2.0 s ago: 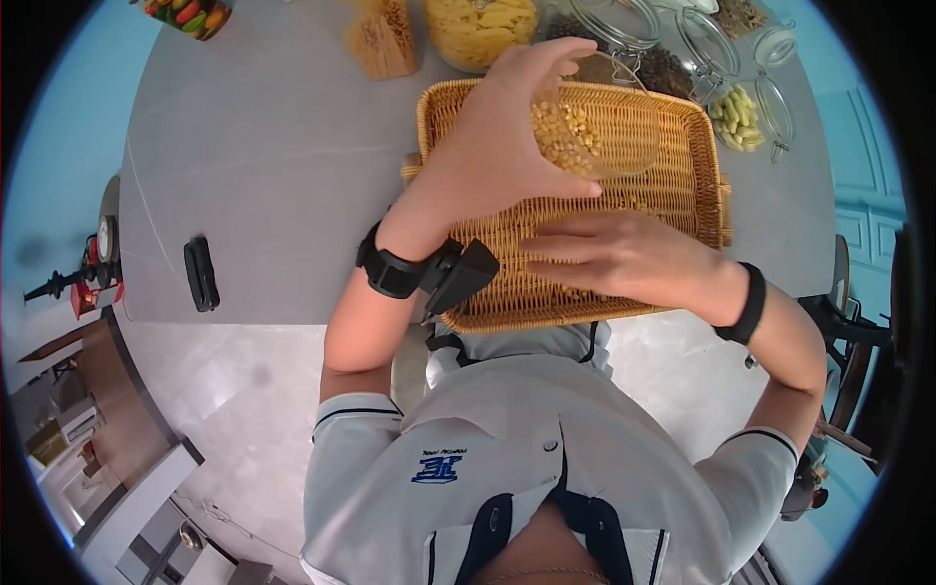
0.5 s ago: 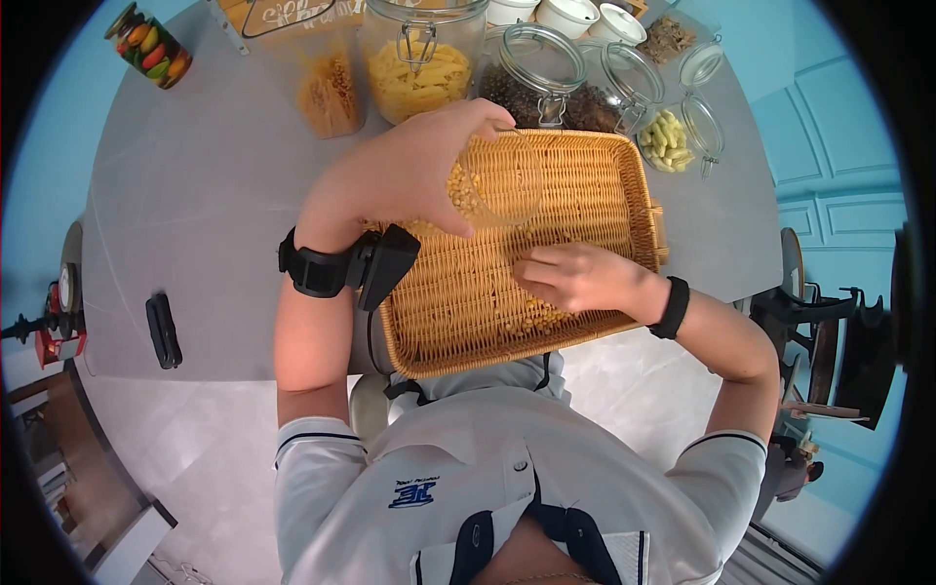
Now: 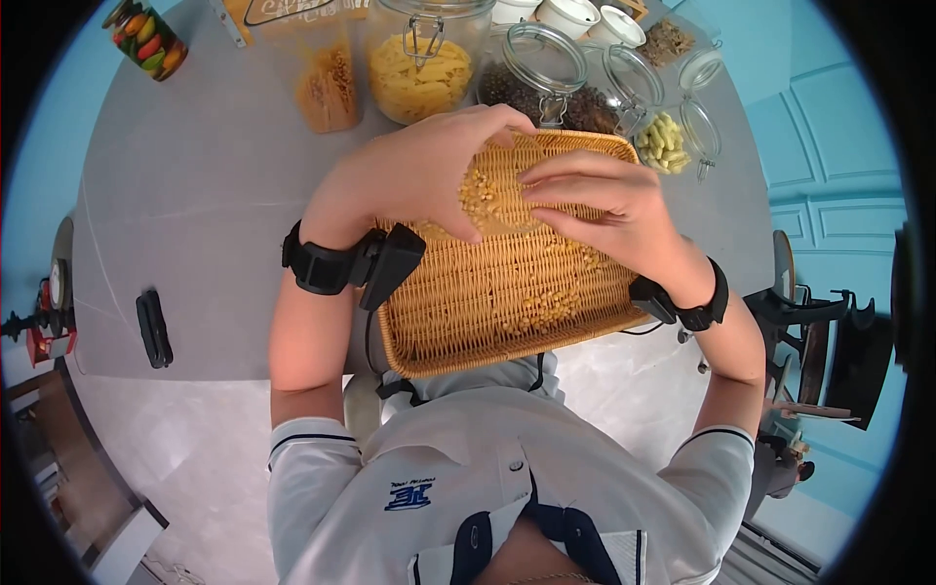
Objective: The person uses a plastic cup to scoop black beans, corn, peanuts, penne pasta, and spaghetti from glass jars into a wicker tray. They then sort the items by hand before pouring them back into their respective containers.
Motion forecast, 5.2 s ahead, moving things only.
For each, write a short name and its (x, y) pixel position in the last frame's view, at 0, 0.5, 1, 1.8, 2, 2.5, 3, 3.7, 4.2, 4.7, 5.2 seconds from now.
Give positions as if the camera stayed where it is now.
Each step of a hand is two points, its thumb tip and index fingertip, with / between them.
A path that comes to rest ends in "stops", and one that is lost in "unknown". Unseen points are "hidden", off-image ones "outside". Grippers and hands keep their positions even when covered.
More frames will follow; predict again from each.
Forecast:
left hand: (475, 237)/(530, 130) (465, 237)/(519, 129) stops
right hand: (545, 211)/(538, 197) (534, 246)/(519, 217) (535, 242)/(528, 233) (575, 221)/(558, 202) (574, 258)/(547, 240) (577, 254)/(568, 242) (582, 197)/(581, 188) (586, 228)/(571, 194) (599, 272)/(575, 251) (595, 252)/(588, 244) (605, 195)/(596, 187)

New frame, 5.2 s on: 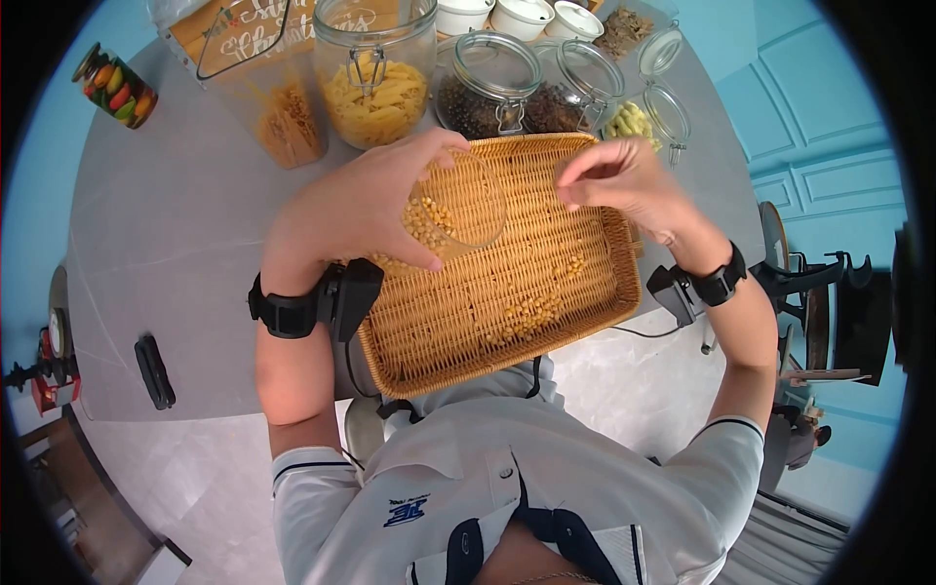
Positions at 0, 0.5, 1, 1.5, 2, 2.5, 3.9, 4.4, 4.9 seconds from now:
yellow corn kernels: (528, 316) (528, 316) (528, 316) (528, 316) (528, 316) (528, 316) hidden hidden (547, 320)
right hand: (566, 196)/(557, 190) (484, 221)/(469, 224) (557, 182)/(541, 172) (565, 278)/(560, 235) (591, 290)/(573, 269) (584, 254)/(579, 246) (507, 345)/(479, 347) (548, 327)/(525, 322) (573, 315)/(555, 308)

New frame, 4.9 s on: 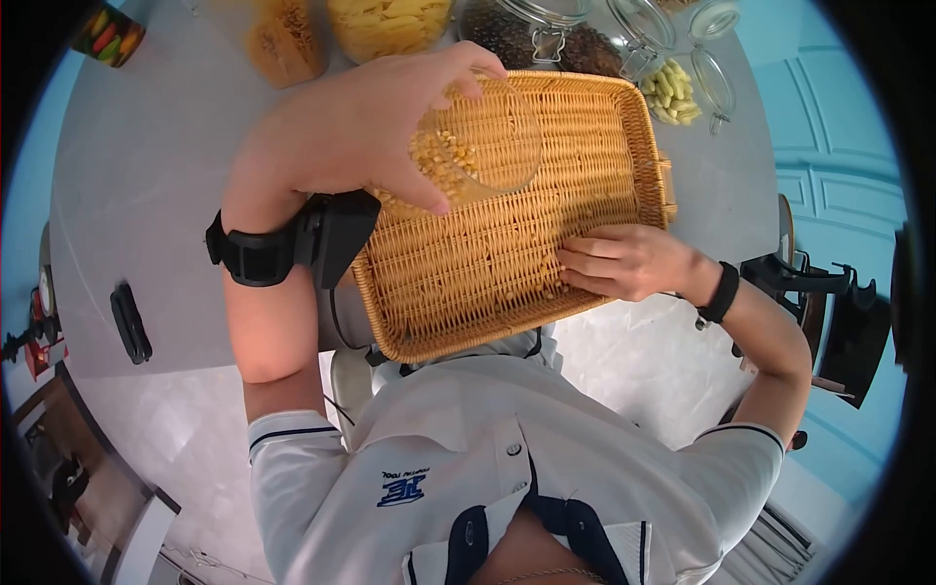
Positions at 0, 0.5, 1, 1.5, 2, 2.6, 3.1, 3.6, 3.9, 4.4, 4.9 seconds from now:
yellow corn kernels: (563, 278) (589, 209) (475, 163) (453, 154) (450, 156) (445, 154) (450, 155) stops
left hand: (433, 199)/(498, 74) (436, 201)/(495, 73) (438, 203)/(501, 70) (437, 205)/(501, 71) (438, 207)/(499, 76) (438, 212)/(497, 75) (439, 212)/(498, 76) (440, 209)/(495, 70) (440, 216)/(508, 76) (448, 218)/(516, 83) (444, 216)/(516, 84)
right hand: (593, 277)/(575, 266) (597, 216)/(586, 205) (507, 175)/(490, 154) (588, 159)/(582, 131) (599, 282)/(577, 239) (609, 275)/(601, 264) (613, 212)/(607, 202) (514, 162)/(507, 146) (614, 141)/(601, 122) (629, 220)/(610, 190) (617, 227)/(610, 214)

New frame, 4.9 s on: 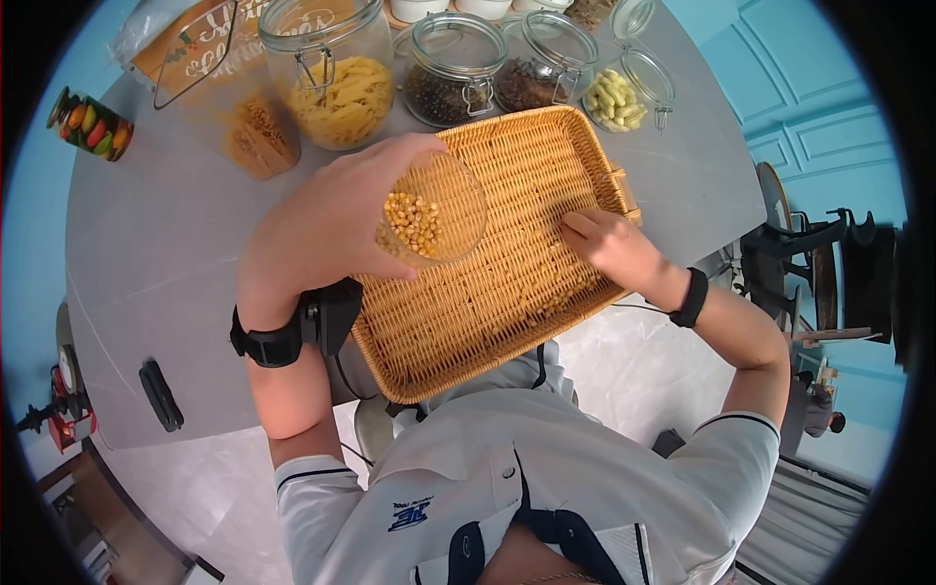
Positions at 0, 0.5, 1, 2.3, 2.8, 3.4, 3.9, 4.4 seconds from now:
clear plastic cup: (431, 211) (433, 208) (428, 203) (421, 203) (410, 205) (409, 205) (420, 204) (421, 205)
left hand: (409, 271)/(442, 147) (410, 266)/(442, 144) (411, 267)/(435, 138) (397, 266)/(432, 140) (387, 265)/(421, 144) (386, 265)/(420, 146) (399, 263)/(426, 143) (394, 256)/(421, 145)
right hand: (584, 244)/(575, 234) (573, 217)/(570, 207) (458, 217)/(449, 204) (548, 316)/(528, 319) (579, 305)/(560, 299) (584, 268)/(578, 261) (511, 175)/(499, 164) (500, 271)/(493, 266)

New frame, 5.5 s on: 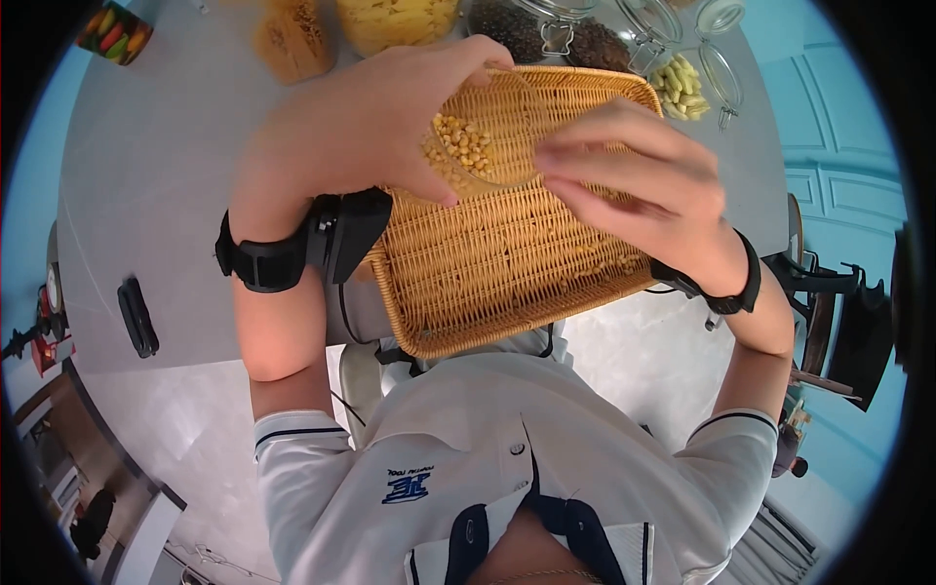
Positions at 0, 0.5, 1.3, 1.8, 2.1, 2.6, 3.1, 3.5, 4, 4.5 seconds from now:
clear plastic cup: (484, 132) (481, 137) (483, 131) (483, 133) (460, 136) (451, 121) stops
wicker tray: (519, 203) (519, 203) (519, 203) (519, 203) (519, 203) (519, 203) (508, 197) stops
left hand: (443, 183)/(505, 67) (459, 188)/(495, 67) (476, 189)/(500, 67) (473, 205)/(510, 72) (474, 223)/(509, 69) (464, 344)/(477, 275) (462, 344)/(473, 323) stops
right hand: (558, 199)/(547, 180) (538, 305)/(533, 296) (535, 323)/(514, 314) (564, 319)/(543, 318) (562, 315)/(540, 310) (557, 317)/(533, 307) (535, 320)/(509, 303) (527, 323)/(505, 296) (516, 324)/(499, 296) (518, 321)/(503, 293)

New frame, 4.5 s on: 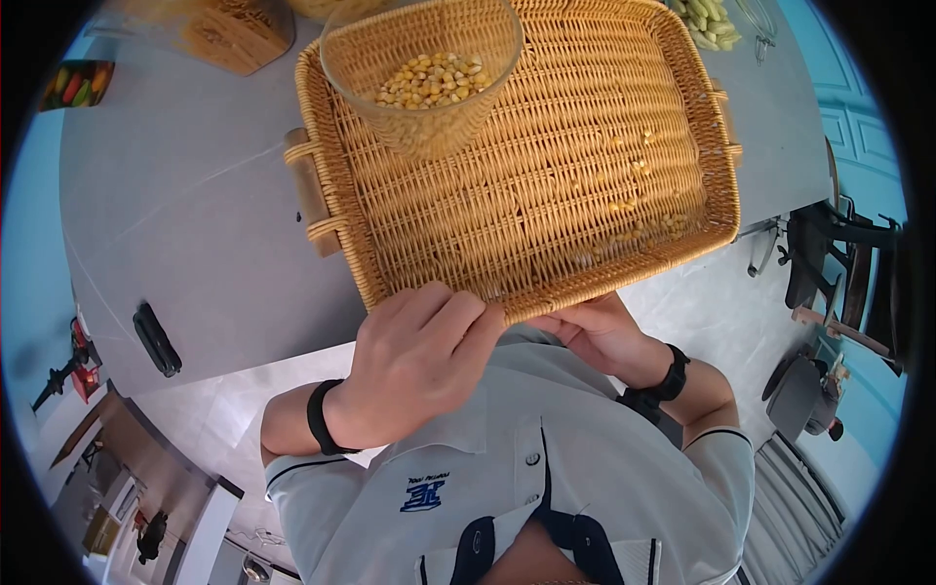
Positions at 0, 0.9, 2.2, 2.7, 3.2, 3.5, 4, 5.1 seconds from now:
clear plastic cup: (423, 67) (423, 67) (423, 67) (439, 61) (515, 59) (519, 63) stops
wicker tray: (516, 151) (523, 143) (551, 154) stops
yellow corn kernels: (431, 83) (431, 83) (431, 83) (438, 83) (487, 85) (490, 91) (500, 94) (498, 95)
left hand: (484, 336)/(489, 312) (486, 326)/(524, 285) (465, 337)/(477, 261) (454, 140)/outside (516, 138)/outside (520, 144)/outside (521, 149)/outside (516, 155)/outside
right hand: (550, 299)/(531, 266) (551, 297)/(523, 268) (509, 79)/(471, 36) (637, 160)/(626, 135) (694, 111)/(684, 81) (682, 91)/(666, 63) (651, 152)/(654, 138) (667, 125)/(660, 104)

